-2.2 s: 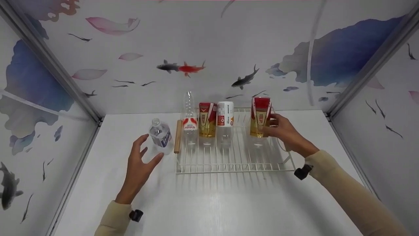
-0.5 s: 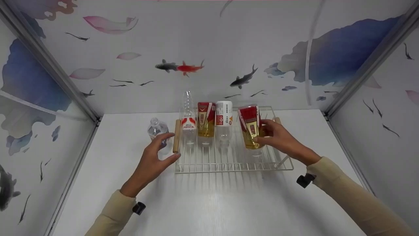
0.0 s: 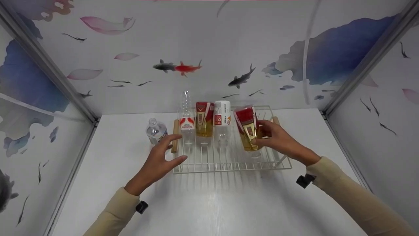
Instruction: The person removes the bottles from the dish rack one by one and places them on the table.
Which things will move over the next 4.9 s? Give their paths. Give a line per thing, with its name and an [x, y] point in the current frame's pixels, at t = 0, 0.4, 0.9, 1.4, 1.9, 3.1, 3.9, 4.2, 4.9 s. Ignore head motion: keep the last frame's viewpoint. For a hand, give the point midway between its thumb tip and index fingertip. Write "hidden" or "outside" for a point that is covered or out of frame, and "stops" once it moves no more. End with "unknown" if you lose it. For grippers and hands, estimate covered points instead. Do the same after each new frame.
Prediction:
red and gold labeled bottle: [248, 131] [244, 134] [241, 137] [238, 141] [235, 146] [231, 159] [230, 168] [229, 173] [228, 178]
left hand: [189, 147] [196, 150] [202, 152] [207, 155] [210, 156] [212, 158] [218, 165] [219, 167] [224, 175]
right hand: [254, 133] [252, 135] [249, 139] [245, 142] [242, 148] [237, 159] [238, 169] [237, 172] [236, 177]

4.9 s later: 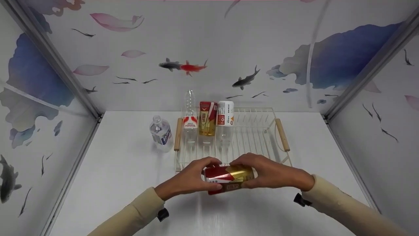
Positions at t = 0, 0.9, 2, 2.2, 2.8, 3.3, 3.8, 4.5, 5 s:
red and gold labeled bottle: [230, 178] [230, 176] [230, 176] [229, 175] [224, 174] [215, 167] [203, 164] [187, 155] [180, 153]
left hand: [226, 174] [230, 176] [233, 177] [230, 177] [224, 177] [214, 172] [206, 165] [191, 157] [184, 154]
right hand: [238, 176] [238, 174] [238, 175] [240, 173] [240, 169] [243, 156] [247, 150] [250, 146] [251, 144]

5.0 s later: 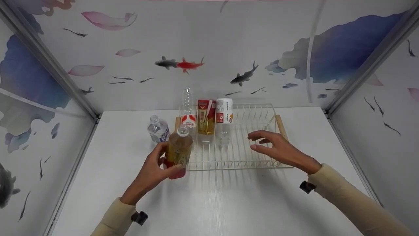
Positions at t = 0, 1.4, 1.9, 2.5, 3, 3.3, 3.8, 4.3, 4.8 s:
red and gold labeled bottle: [179, 153] [156, 151] [150, 152] [145, 151] [143, 149] [142, 149] [141, 149] stops
left hand: [183, 154] [160, 153] [154, 153] [150, 151] [148, 150] [146, 149] [145, 149] [143, 149] [141, 150]
right hand: [251, 142] [254, 131] [252, 129] [249, 127] [246, 125] [245, 124] stops

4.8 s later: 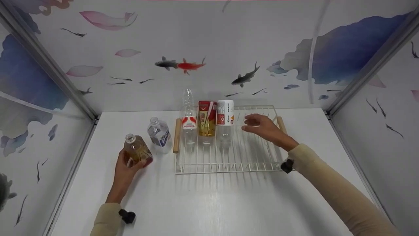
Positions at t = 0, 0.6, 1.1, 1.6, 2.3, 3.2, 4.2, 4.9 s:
clear bottle with white label and orange V: [225, 121] [225, 121] [225, 121] [225, 121] [225, 121] [226, 121] [228, 120] [241, 120]
left hand: [141, 152] [139, 166] [150, 169] [164, 168] [179, 161] [185, 156] stops
right hand: [246, 123] [247, 123] [246, 123] [247, 123] [240, 124] [231, 122] [231, 122] [245, 122]

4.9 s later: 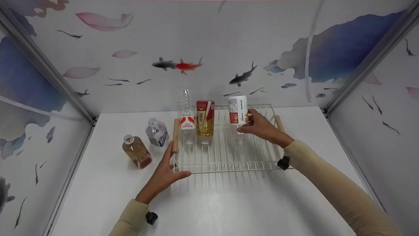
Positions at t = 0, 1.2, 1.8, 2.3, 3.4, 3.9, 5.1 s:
clear bottle with white label and orange V: [238, 119] [251, 123] [252, 127] [251, 129] [249, 138] [247, 141] [239, 152]
right hand: [242, 121] [255, 126] [256, 131] [255, 135] [253, 143] [252, 146] [246, 155]

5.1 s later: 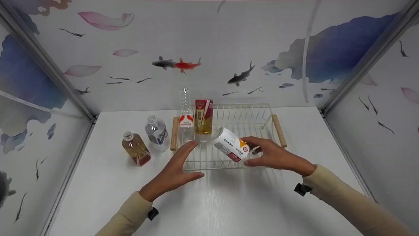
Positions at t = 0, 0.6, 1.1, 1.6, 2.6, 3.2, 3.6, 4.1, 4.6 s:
clear bottle with white label and orange V: [236, 149] [232, 154] [230, 159] [228, 165] [227, 175] [228, 179] [227, 180] stops
left hand: [206, 158] [212, 159] [217, 159] [220, 162] [226, 177] [229, 178] [231, 178] stops
right hand: [243, 153] [239, 159] [238, 163] [237, 168] [237, 176] [237, 178] [237, 180] [237, 182] [241, 180]

